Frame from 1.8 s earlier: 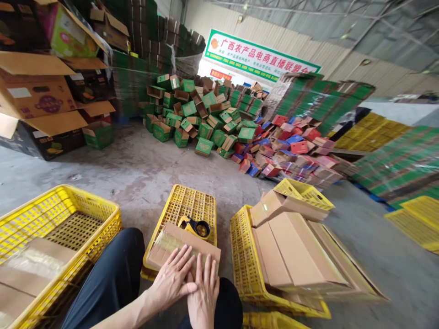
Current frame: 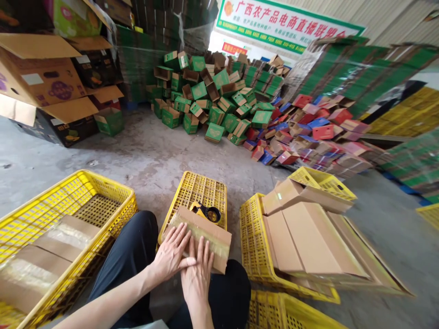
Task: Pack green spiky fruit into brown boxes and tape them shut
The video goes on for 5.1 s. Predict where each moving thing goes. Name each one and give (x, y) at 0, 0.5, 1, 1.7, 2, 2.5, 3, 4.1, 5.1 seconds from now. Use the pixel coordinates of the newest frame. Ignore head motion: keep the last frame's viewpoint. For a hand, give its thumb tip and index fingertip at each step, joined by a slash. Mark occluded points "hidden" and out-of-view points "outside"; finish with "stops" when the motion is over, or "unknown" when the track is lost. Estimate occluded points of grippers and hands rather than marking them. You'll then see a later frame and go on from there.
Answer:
taped brown cardboard box: (198, 239) (200, 238) (199, 239) (199, 238) (200, 238) (200, 239) (198, 242) (208, 242) (198, 237)
left hand: (193, 258)/(190, 231) (193, 249)/(193, 229) (194, 251)/(192, 229) (195, 254)/(193, 229) (190, 242)/(187, 219) (186, 235)/(186, 216) (183, 237)/(181, 213) (181, 233)/(181, 224) (182, 255)/(188, 235)
right hand: (186, 256)/(193, 239) (198, 232)/(196, 225) (202, 234)/(198, 226) (202, 236)/(195, 231) (195, 236)/(194, 227) (203, 245)/(212, 232) (218, 256)/(229, 246) (204, 247)/(223, 228) (200, 260)/(210, 236)

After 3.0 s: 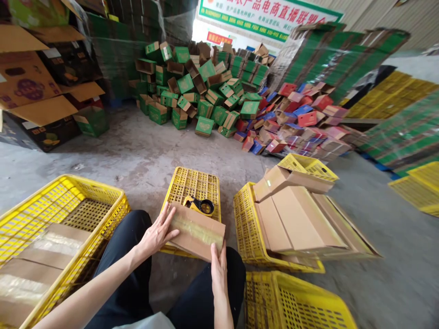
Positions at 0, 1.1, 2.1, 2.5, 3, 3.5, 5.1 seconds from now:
taped brown cardboard box: (193, 233) (202, 232) (190, 228) (190, 227) (190, 226) (191, 227) (167, 225)
left hand: (178, 230)/(174, 207) (176, 226)/(176, 218) (175, 247)/(180, 227) (176, 242)/(182, 229) (175, 242)/(182, 230) (190, 247)/(193, 218) (145, 236)/(145, 202)
right hand: (213, 244)/(224, 234) (197, 237)/(214, 217) (193, 249)/(202, 226) (186, 236)/(194, 215) (187, 239)/(194, 217) (197, 239)/(211, 218) unknown

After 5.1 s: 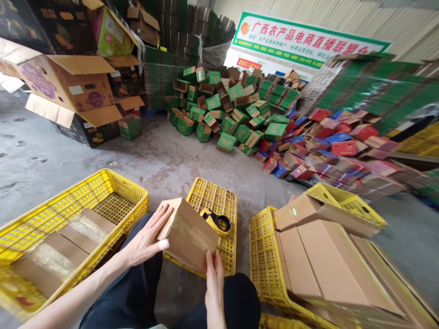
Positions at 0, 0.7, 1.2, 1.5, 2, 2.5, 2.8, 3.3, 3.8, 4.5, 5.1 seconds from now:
taped brown cardboard box: (188, 235) (201, 241) (203, 244) stops
left hand: (168, 241)/(171, 209) (181, 247)/(178, 220) (186, 266)/(194, 243) (191, 257)/(196, 231) (194, 263)/(197, 230) (193, 242)/(192, 220) (194, 241)/(193, 220) (199, 252)/(200, 228) (186, 233)/(184, 214) (187, 237)/(184, 218) (184, 251)/(198, 235)

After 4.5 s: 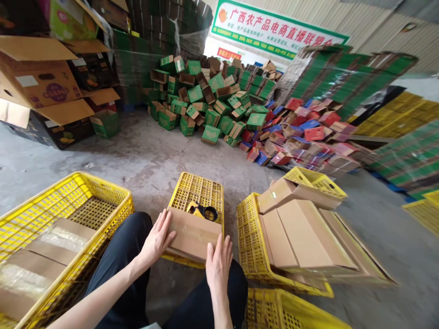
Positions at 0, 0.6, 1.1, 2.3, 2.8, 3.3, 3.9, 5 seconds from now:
taped brown cardboard box: (191, 236) (193, 235) (192, 234) (191, 235) (192, 235) (192, 235) (207, 240) (198, 237)
left hand: (174, 231)/(171, 212) (172, 244)/(186, 227) (180, 233)/(181, 215) (193, 257)/(191, 225) (187, 251)/(190, 226) (167, 227)/(162, 212) (179, 233)/(180, 227) (186, 257)/(193, 235)
right hand: (209, 242)/(218, 234) (182, 240)/(186, 225) (196, 230)/(206, 218) (220, 235)/(218, 231) (185, 240)/(192, 225) (215, 243)/(221, 238) (195, 246)/(209, 223) (212, 243)/(212, 225)

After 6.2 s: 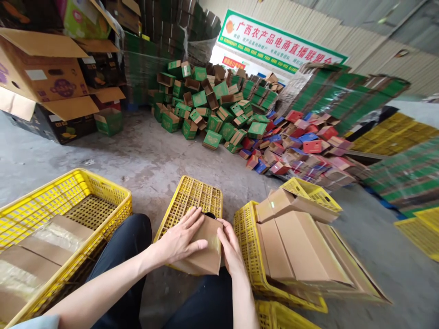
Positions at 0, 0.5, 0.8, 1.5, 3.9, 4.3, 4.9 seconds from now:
taped brown cardboard box: (199, 245) (197, 244) (196, 242) (197, 238) (168, 233) (187, 241) (191, 239)
left hand: (206, 245)/(207, 217) (197, 222)/(198, 205) (193, 219)/(196, 204) (189, 216)/(193, 205) (140, 212)/(143, 211) (162, 217)/(173, 220) (174, 247)/(174, 222)
right hand: (218, 228)/(217, 219) (210, 232)/(215, 218) (187, 252)/(204, 223) (180, 243)/(188, 221) (197, 242)/(201, 235) (210, 252)/(219, 245) (193, 264)/(215, 249)

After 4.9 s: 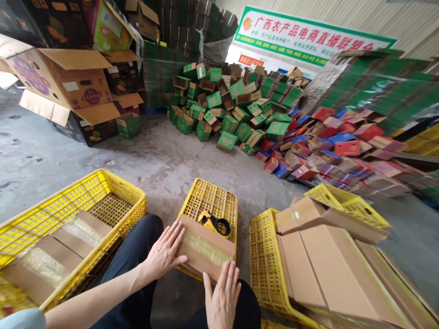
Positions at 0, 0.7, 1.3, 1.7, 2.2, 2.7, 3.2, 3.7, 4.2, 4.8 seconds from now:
left hand: (185, 256)/(185, 228) (201, 277)/(204, 249) (194, 279)/(201, 255) (187, 259)/(190, 238) stops
right hand: (204, 277)/(229, 263) (199, 276)/(207, 257) (194, 273)/(199, 253) (190, 261)/(194, 248) (204, 244)/(198, 233) (204, 243)/(199, 235) (203, 241)/(198, 238) (202, 233)/(199, 235) (204, 237)/(198, 239) (200, 237)/(193, 236)

